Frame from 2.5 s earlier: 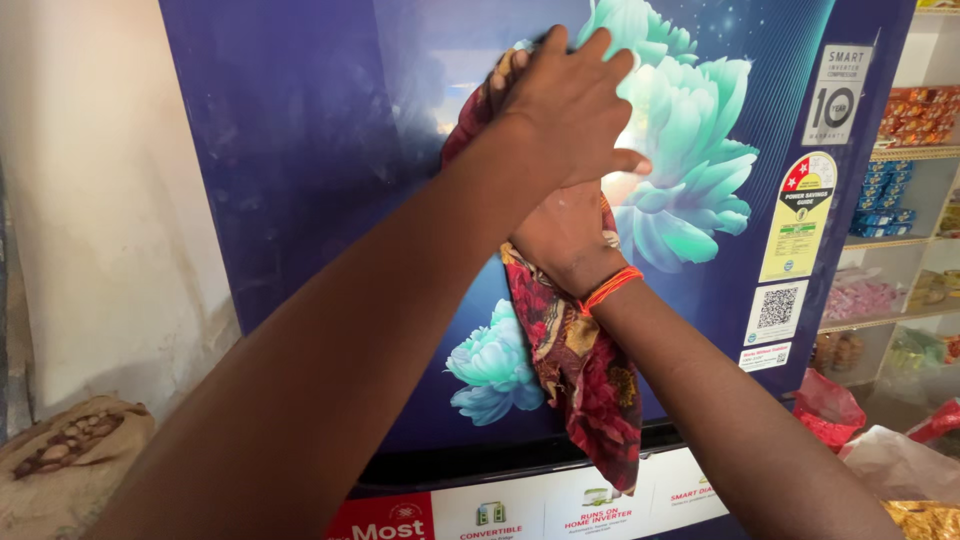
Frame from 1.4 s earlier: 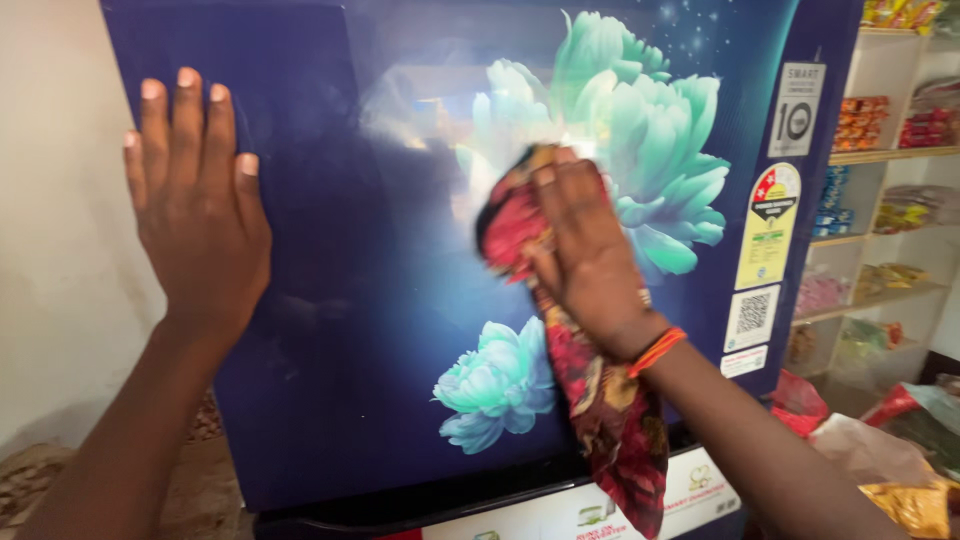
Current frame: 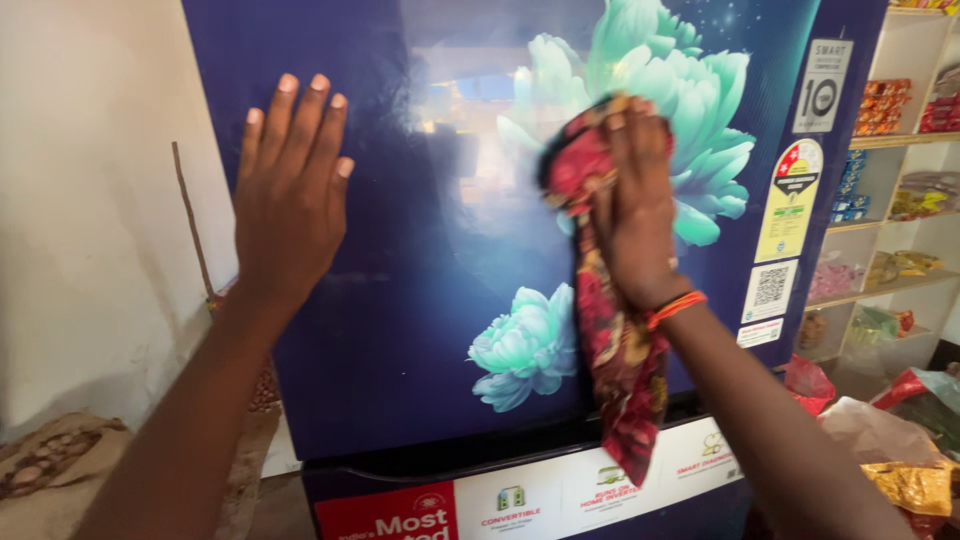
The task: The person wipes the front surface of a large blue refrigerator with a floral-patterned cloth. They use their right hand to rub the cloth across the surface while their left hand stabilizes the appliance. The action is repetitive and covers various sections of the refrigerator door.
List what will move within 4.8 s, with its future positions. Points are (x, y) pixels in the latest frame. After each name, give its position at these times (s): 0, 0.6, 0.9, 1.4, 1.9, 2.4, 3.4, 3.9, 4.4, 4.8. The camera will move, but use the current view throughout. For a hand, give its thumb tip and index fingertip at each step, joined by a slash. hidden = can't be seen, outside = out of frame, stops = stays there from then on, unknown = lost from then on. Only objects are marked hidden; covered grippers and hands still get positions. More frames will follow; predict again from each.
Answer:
red floral-patterned cloth: (607, 293) (540, 384) (586, 318) (505, 403) (451, 232) (447, 251) (402, 139) (538, 166) (590, 227) (540, 157)
left hand: (344, 157)/(337, 98) (346, 156)/(336, 97) (354, 158)/(340, 101) (343, 170)/(331, 115) (258, 201)/(209, 150) (290, 211)/(260, 161) (343, 234)/(327, 179) (327, 216)/(302, 167) (336, 220)/(316, 173) (342, 219)/(319, 170)
right hand: (595, 176)/(615, 108) (473, 319)/(479, 252) (558, 206)/(587, 142) (419, 340)/(386, 284) (351, 107)/(330, 8) (339, 151)/(299, 71) outside (474, 21)/outside (526, 110)/(524, 27) outside

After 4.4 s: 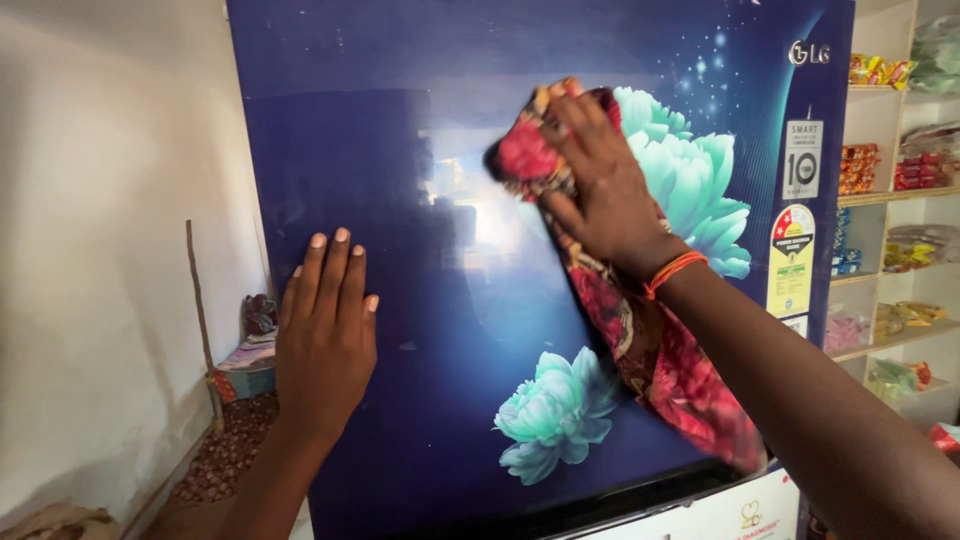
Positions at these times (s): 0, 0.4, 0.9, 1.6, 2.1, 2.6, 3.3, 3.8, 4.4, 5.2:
red floral-patterned cloth: (612, 293) (556, 229) (624, 237) (650, 248) (674, 274) (715, 220) (734, 224) (665, 209) (768, 237) (794, 222)
left hand: (374, 295)/(357, 253) (380, 294)/(360, 250) (380, 293)/(363, 250) (376, 293)/(359, 250) (415, 268)/(394, 228) (624, 107)/(612, 54) (621, 109)/(611, 56) stops
right hand: (545, 191)/(542, 123) (570, 67)/(615, 22) (612, 88)/(650, 30) (648, 108)/(678, 53) (614, 171)/(630, 102) (707, 77)/(737, 16) (728, 81)/(763, 19) (628, 74)/(650, 5) (776, 94)/(816, 46) (790, 79)/(807, 54)

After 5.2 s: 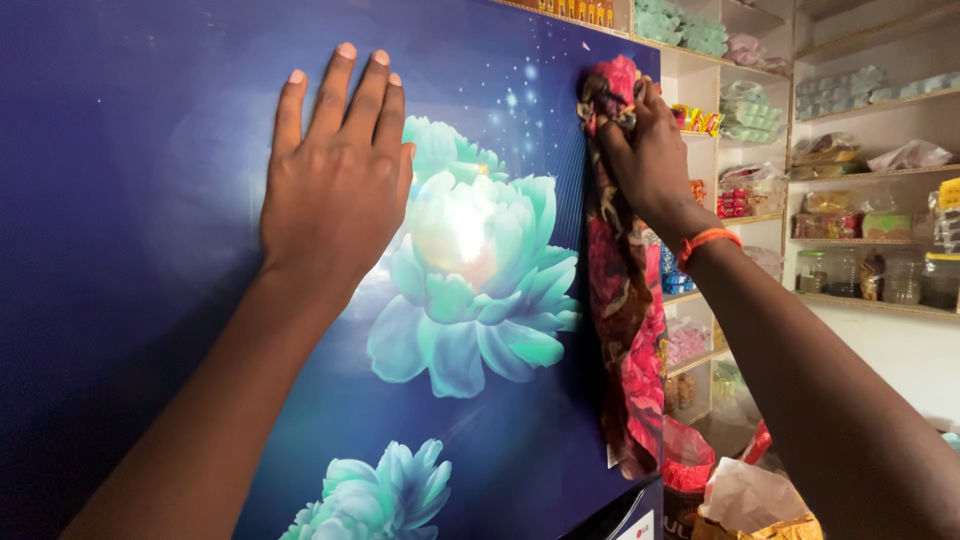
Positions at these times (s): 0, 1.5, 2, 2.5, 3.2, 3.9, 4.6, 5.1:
red floral-patterned cloth: (622, 270) (643, 273) (633, 384) (634, 413) (644, 370) (650, 343) (650, 462) (641, 420)
left hand: (406, 146)/(389, 83) (396, 151)/(381, 95) (382, 168)/(363, 147) unknown
right hand: (606, 125)/(620, 100) (650, 128)/(687, 110) (624, 265)/(660, 224) (596, 320)/(611, 267) (620, 262)/(648, 218) (625, 227)/(663, 184) (604, 370)/(623, 319) (615, 316)/(630, 275)

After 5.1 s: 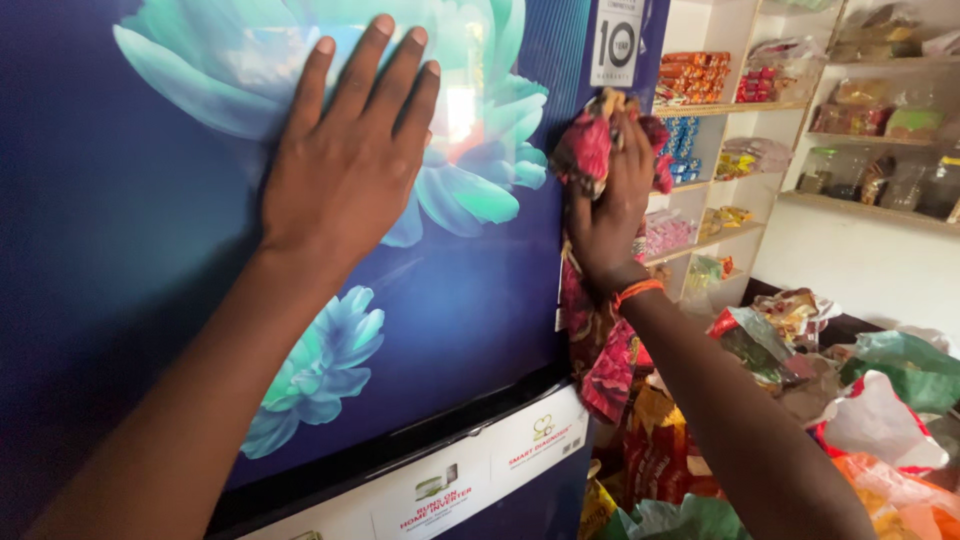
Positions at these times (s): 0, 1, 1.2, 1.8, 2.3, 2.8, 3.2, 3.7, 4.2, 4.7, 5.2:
red floral-patterned cloth: (588, 285) (585, 339) (572, 384) (558, 373) (551, 393) (484, 440) (528, 355) (476, 350) (495, 320) (482, 287) (462, 286)
left hand: (423, 130)/(420, 74) (536, 282)/(553, 238) (535, 280)/(553, 233) (552, 283)/(571, 234) (450, 343)/(475, 297) (398, 374)/(424, 319) (394, 382)/(417, 330) (384, 372)/(411, 317) (346, 302)/(351, 233) (332, 292)/(316, 229) (293, 289)/(285, 224)
right hand: (579, 175)/(602, 125) (579, 247)/(600, 204) (567, 308)/(587, 268) (558, 259)/(603, 227) (542, 307)/(581, 267) (460, 353)/(493, 314) (531, 247)/(576, 200) (423, 275)/(428, 198) (431, 262)/(437, 201) (392, 236)/(391, 167) (421, 299)/(384, 246)

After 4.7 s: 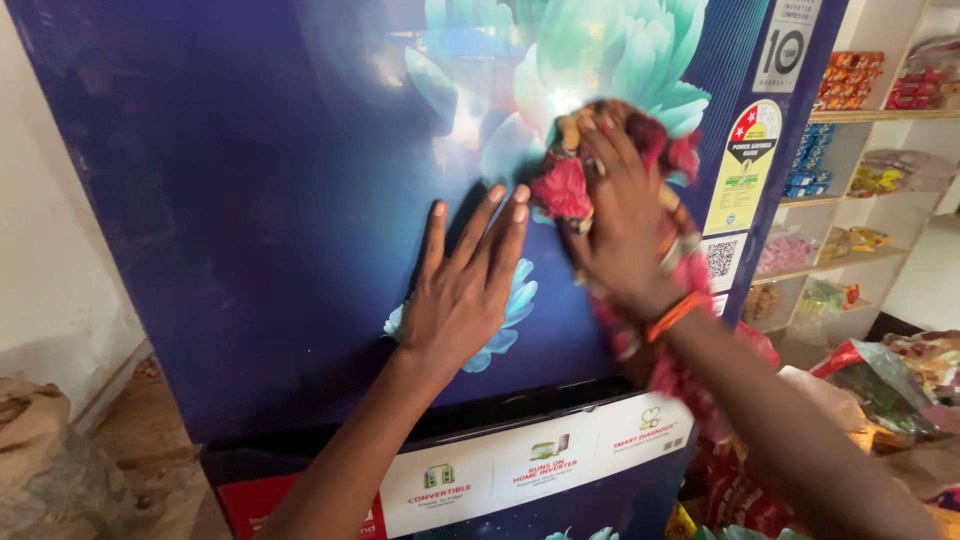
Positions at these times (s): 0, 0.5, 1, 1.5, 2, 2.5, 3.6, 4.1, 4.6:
red floral-patterned cloth: (638, 270) (605, 270) (555, 374) (550, 403) (472, 431) (583, 404) (528, 392) (472, 397) (409, 477)
left hand: (510, 261)/(515, 207) (484, 254)/(493, 200) (455, 295)/(460, 243) (410, 380)/(400, 326) (374, 380)/(370, 330) (377, 377)/(372, 331) (374, 377)/(370, 334) (317, 389)/(319, 339) (262, 400)/(252, 352)
right hand: (557, 220)/(572, 160) (566, 279)/(539, 230) (497, 298)/(495, 249) (498, 389)/(467, 351) (415, 415)/(382, 377) (539, 398)/(523, 356) (496, 344)/(495, 297) (444, 334)/(416, 290) (380, 449)/(335, 401)

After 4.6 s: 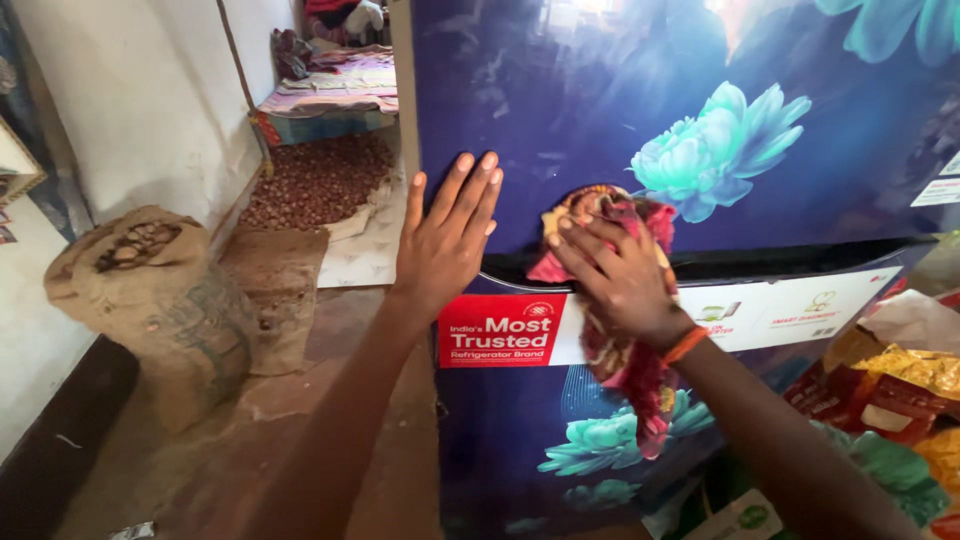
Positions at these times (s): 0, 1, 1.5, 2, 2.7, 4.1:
red floral-patterned cloth: (622, 307) (583, 180) (566, 248) (557, 324) (585, 146) (573, 138)
left hand: (488, 223)/(494, 173) (464, 232)/(450, 184) (441, 226)/(423, 169) (444, 272)/(433, 220) (536, 145)/(510, 71) (552, 216)/(509, 128)
right hand: (584, 283)/(560, 231) (554, 67)/(528, 6) (501, 182)/(453, 142) (489, 282)/(446, 252) (530, 27)/outside (495, 50)/outside

